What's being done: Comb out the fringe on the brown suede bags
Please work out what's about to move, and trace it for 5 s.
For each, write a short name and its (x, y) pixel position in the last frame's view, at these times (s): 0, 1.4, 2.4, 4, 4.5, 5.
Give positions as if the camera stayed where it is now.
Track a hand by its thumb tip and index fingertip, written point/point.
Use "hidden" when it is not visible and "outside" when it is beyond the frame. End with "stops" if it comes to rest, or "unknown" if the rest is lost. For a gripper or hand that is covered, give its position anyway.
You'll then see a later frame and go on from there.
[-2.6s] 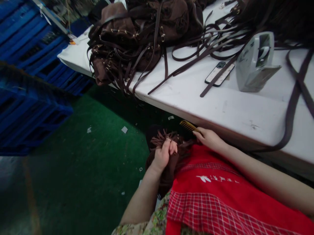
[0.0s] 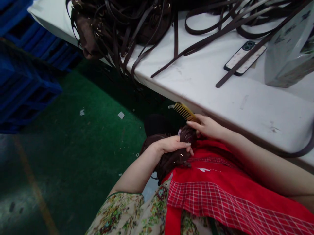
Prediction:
yellow wide-tooth comb: (186, 113) (190, 115) (191, 131) (185, 133) (195, 118) (165, 117)
brown suede fringed bag: (169, 155) (165, 144) (165, 145) (165, 143) (164, 145) (160, 152)
left hand: (193, 145)/(188, 152) (195, 140)/(190, 151) (194, 149)/(191, 152) (193, 145)/(185, 147) (178, 143)/(180, 138) (148, 136)/(144, 130)
right hand: (189, 125)/(190, 127) (195, 122)/(196, 127) (197, 136)/(198, 137) (195, 138)/(195, 138) (195, 133)/(192, 130) (166, 137)/(165, 125)

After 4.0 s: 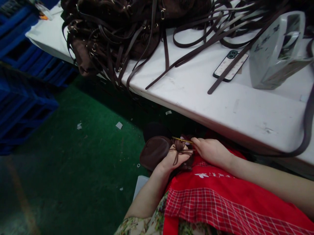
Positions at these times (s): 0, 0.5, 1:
yellow wide-tooth comb: (184, 140) (192, 125) (162, 126)
brown suede fringed bag: (164, 153) (164, 155) (160, 162)
left hand: (193, 153)/(185, 156) (178, 152)/(179, 147) (147, 147)/(143, 141)
right hand: (195, 145)/(194, 144) (193, 140)/(190, 136) (166, 147)/(164, 134)

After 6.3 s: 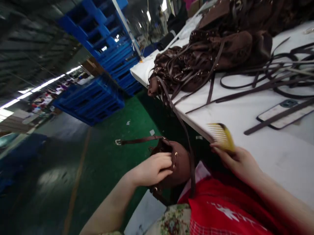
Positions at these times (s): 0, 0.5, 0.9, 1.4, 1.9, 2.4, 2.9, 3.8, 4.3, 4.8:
yellow wide-tooth comb: (223, 138) (187, 147) (199, 166) (201, 152) (189, 167) (177, 207) (207, 147) (187, 143) (186, 150) (199, 167)
brown suede fringed bag: (171, 166) (180, 176) (184, 168) (186, 184) (182, 183) (173, 191) (185, 183) (192, 179) (183, 186) (181, 188)
left hand: (171, 170)/(171, 172) (186, 215)/(185, 205) (180, 167)/(183, 160) (175, 169)/(180, 162) (170, 168)/(175, 162) (202, 162)/(208, 179) (191, 152)/(186, 154) (185, 170)/(168, 164) (172, 169)/(159, 161) (167, 167)/(158, 162)
right hand: (216, 152)/(212, 149) (188, 157)/(189, 158) (196, 180)/(195, 184) (194, 171)/(191, 162) (189, 193)/(188, 183) (185, 221)/(184, 224) (202, 167)/(204, 168) (192, 158)/(185, 151) (187, 167)/(188, 158) (201, 198)/(195, 190)

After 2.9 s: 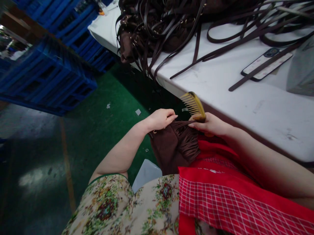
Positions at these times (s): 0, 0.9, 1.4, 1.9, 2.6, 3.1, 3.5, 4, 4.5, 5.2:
yellow wide-tooth comb: (195, 108) (174, 108) (173, 116) (187, 130) (206, 113) (206, 100) (185, 117) (191, 115) (198, 115) (190, 132)
brown suede fringed bag: (174, 146) (181, 140) (173, 148) (171, 151) (181, 148) (181, 143) (182, 144) (179, 143) (180, 145) (180, 147)
left hand: (178, 118)/(174, 121) (173, 132)/(155, 132) (159, 133)/(145, 131) (153, 134)/(144, 133) (192, 152)/(195, 140) (191, 128)/(189, 136) (185, 123)/(185, 133) (184, 118)/(189, 117) (200, 140)/(204, 143) (199, 140)/(204, 142)
right hand: (190, 128)/(192, 129) (180, 121)/(172, 116) (175, 132)/(175, 123) (190, 155)/(184, 150) (203, 136)/(201, 134) (197, 115)/(194, 115) (190, 131)/(182, 126) (183, 133)/(185, 132) (190, 126)/(195, 135) (196, 135)/(199, 135)

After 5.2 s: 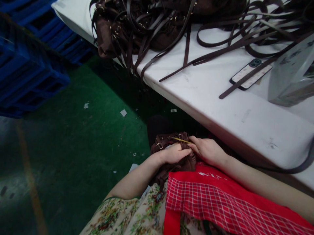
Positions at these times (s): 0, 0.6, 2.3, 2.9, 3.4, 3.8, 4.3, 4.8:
yellow wide-tooth comb: (182, 140) (184, 134) (192, 133) (184, 136) (187, 135) (189, 133) (184, 138) (197, 127)
brown suede fringed bag: (172, 158) (172, 156) (172, 153) (173, 151) (175, 153) stops
left hand: (192, 151)/(196, 151) (193, 148)/(193, 148) (187, 146)/(189, 147) (192, 144)/(191, 149) (196, 151)/(189, 156) (189, 140)/(186, 146) (194, 146)/(197, 148) (182, 136)/(181, 147)
right hand: (189, 144)/(190, 143) (189, 140)/(192, 144) (200, 139)/(200, 144) (194, 141)/(193, 142) (198, 135)/(198, 139) (198, 140)/(198, 143) (193, 144)/(194, 146) (201, 135)/(201, 136)

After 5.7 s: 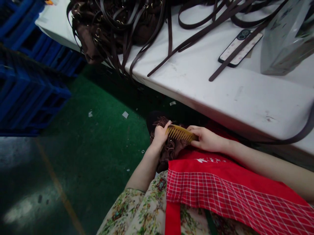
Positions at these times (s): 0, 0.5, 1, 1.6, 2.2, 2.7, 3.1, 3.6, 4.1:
yellow wide-tooth comb: (182, 134) (178, 115) (192, 103) (178, 131) (183, 122) (185, 123) (187, 125) (183, 122) (192, 108)
brown suede fringed bag: (169, 145) (168, 145) (171, 145) (165, 146) (165, 140) (168, 138) (167, 143) (167, 143) (145, 133)
left hand: (170, 120)/(169, 123) (180, 116)/(182, 122) (188, 137)/(190, 136) (185, 138)/(185, 145) (190, 136)/(186, 153) (197, 144)/(189, 152) (182, 136)/(179, 144) (184, 131)/(182, 147) (101, 112)/(121, 119)
right hand: (190, 143)/(188, 143) (177, 131)/(179, 129) (194, 118)/(199, 120) (188, 136)/(189, 141) (192, 127)/(193, 128) (195, 125)/(198, 128) (196, 131)/(196, 134) (194, 126)/(194, 128) (194, 121)/(195, 116)

